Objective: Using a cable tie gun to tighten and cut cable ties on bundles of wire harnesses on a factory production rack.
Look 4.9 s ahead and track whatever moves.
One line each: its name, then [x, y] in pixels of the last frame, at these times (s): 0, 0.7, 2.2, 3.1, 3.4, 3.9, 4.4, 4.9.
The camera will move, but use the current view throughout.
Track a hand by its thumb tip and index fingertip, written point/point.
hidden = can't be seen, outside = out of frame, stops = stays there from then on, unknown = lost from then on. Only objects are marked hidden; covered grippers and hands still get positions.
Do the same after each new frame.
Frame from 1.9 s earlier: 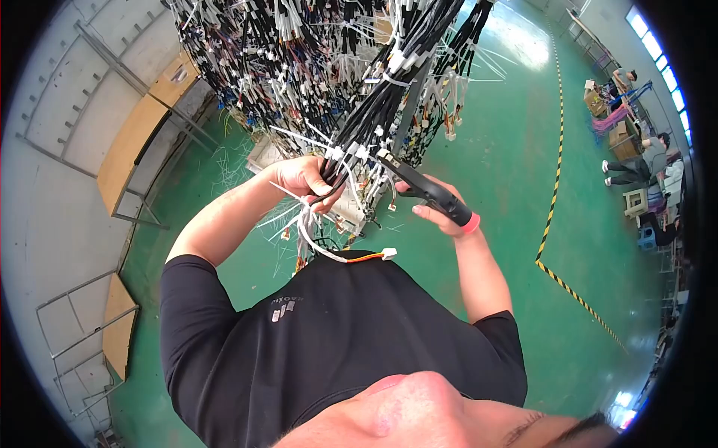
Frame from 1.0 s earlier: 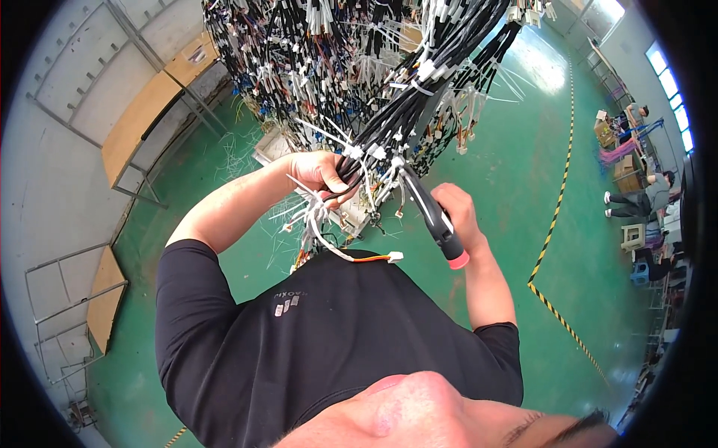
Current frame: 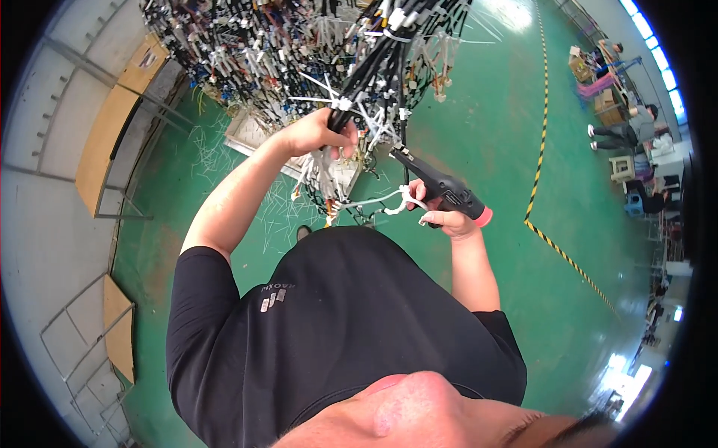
black cable tie gun with red cap: [445, 188] [430, 169] [472, 150] [421, 179] [423, 179] [446, 176] [433, 170] [435, 159]
black wire harness bundle with white ties: [350, 103] [391, 112] [388, 120] [383, 111] [382, 108] [371, 108] [359, 110] [360, 114]
left hand: [349, 148]/[352, 143] [393, 161]/[392, 153] [391, 167]/[390, 167] [378, 149]/[369, 142] [377, 148]/[369, 141] [371, 141]/[363, 130] [358, 150]/[350, 145] [359, 144]/[358, 149]
right hand: [428, 219]/[420, 197] [405, 189]/[403, 165] [446, 157]/[454, 137] [426, 184]/[419, 163] [428, 177]/[432, 176] [424, 190]/[427, 167] [418, 183]/[413, 156] [420, 175]/[412, 148]

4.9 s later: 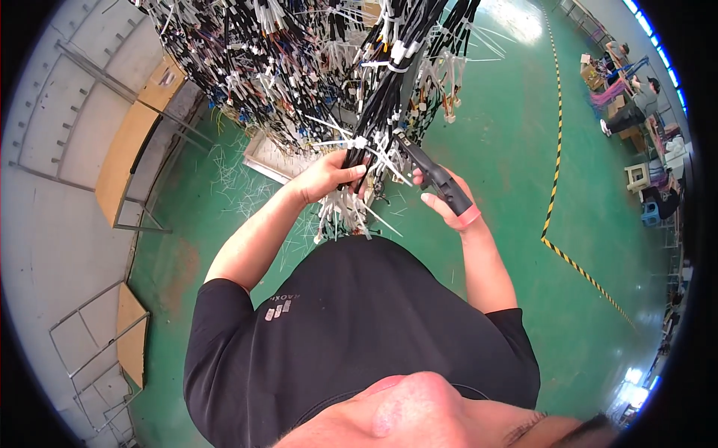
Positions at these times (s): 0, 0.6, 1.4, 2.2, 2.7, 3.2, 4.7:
black cable tie gun with red cap: [440, 183] [411, 179] [396, 180] [395, 185] [401, 207] [417, 204] [457, 195]
black wire harness bundle with white ties: [366, 139] [338, 138] [308, 152] [311, 158] [319, 153] [342, 140] [377, 140]
left hand: [365, 169]/[365, 174] [344, 176]/[338, 178] [285, 192]/[279, 210] [284, 194]/[277, 215] [301, 193]/[292, 213] [343, 188]/[344, 184] [387, 178]/[382, 175]
right hand: [425, 198]/[417, 171] [393, 193]/[389, 164] [380, 193]/[367, 171] [381, 200]/[364, 175] [389, 221]/[387, 204] [405, 207]/[405, 185] [450, 204]/[449, 177]

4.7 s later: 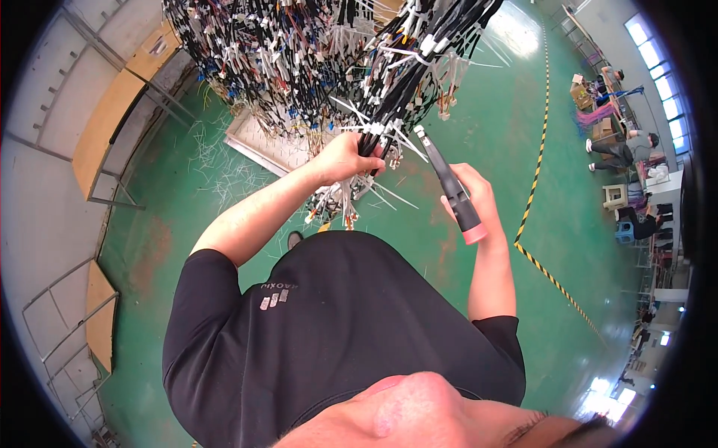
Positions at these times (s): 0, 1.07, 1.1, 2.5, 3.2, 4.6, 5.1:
black cable tie gun with red cap: [452, 188] [448, 175] [446, 175] [439, 172] [425, 186] [426, 187] [393, 170]
left hand: [382, 165]/[378, 162] [379, 158]/[382, 162] [379, 158]/[382, 162] [354, 162]/[362, 160] [350, 168]/[376, 159] [356, 177]/[365, 166] [317, 143]/[347, 153]
right hand: [445, 196]/[446, 170] [438, 193]/[433, 159] [438, 194]/[432, 160] [418, 182]/[413, 159] [415, 185]/[406, 166] [403, 208]/[398, 183] [383, 203]/[365, 172]

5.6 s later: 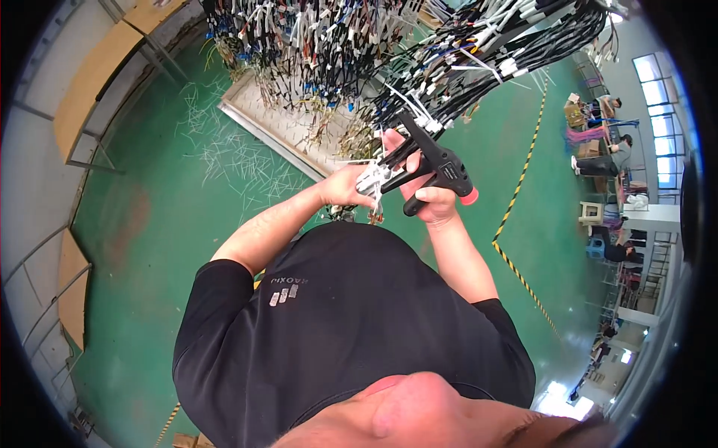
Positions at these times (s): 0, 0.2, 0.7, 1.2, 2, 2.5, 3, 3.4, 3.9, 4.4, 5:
black cable tie gun with red cap: [440, 165] [445, 181] [448, 232] [444, 217] [436, 214] [460, 225] [469, 232] [470, 236] [460, 249] [459, 226] [439, 232]
black wire harness bundle with white ties: [427, 124] [427, 118] [425, 117] [416, 111] [414, 106] [429, 111] [430, 113] stops
left hand: [375, 205]/[381, 178] [362, 193]/[373, 178] [355, 200]/[353, 191] [346, 211]/[338, 204] [346, 219]/[342, 216] [350, 216]/[350, 209] [353, 217]/[358, 205] [354, 219]/[363, 207] [357, 223]/[355, 215] [355, 218]/[347, 216] [358, 215]/[344, 215]
right hand: [423, 196]/[415, 167] [424, 210]/[418, 180] [437, 248]/[434, 218] [444, 230]/[432, 210] [438, 214]/[449, 196] [440, 245]/[431, 214] [450, 254]/[441, 219] [448, 256]/[438, 220] [443, 256]/[444, 228] [447, 245]/[437, 218] [428, 235]/[434, 221]

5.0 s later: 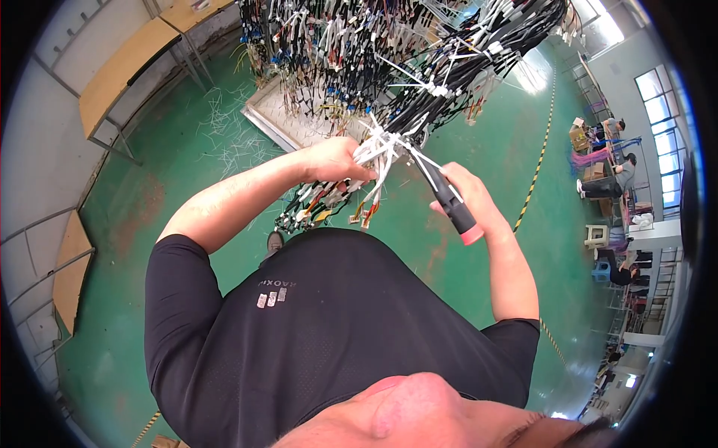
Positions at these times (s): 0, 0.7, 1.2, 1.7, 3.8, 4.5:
black cable tie gun with red cap: [447, 195] [434, 198] [483, 178] [512, 112] [448, 177] [472, 195]
left hand: [373, 177]/[361, 180] [369, 175]/[358, 175] [387, 177]/[378, 174] [371, 156]/[365, 150] [369, 188]/[395, 202] [368, 188]/[382, 160]
right hand: [436, 198]/[442, 185] [443, 193]/[443, 173] [459, 185]/[463, 162] [499, 130]/[491, 121] [456, 178]/[465, 159] [459, 212]/[452, 188]

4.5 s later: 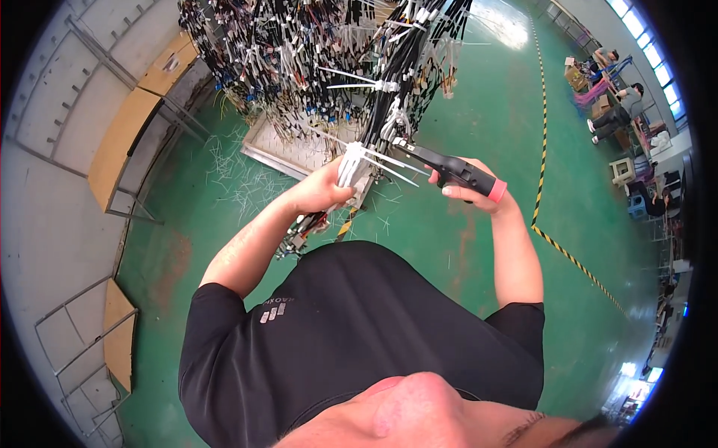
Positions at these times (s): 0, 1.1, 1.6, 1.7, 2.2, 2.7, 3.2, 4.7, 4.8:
black cable tie gun with red cap: [454, 171] [429, 190] [448, 172] [448, 171] [397, 206] [445, 173] [438, 169] [420, 182] [419, 182]
left hand: [350, 195]/[360, 163] [340, 191]/[334, 169] [335, 185]/[331, 167] [334, 185]/[329, 166] [358, 192]/[350, 169] [350, 181]/[335, 166] [349, 180]/[336, 166] [328, 170]/[328, 155] [329, 172]/[328, 156]
right hand: [445, 193]/[432, 171] [408, 203]/[412, 191] [434, 195]/[421, 165] [438, 191]/[424, 165] [409, 200]/[403, 185] [439, 196]/[419, 173] [428, 199]/[408, 167] [408, 196]/[407, 167] [403, 200]/[402, 173]

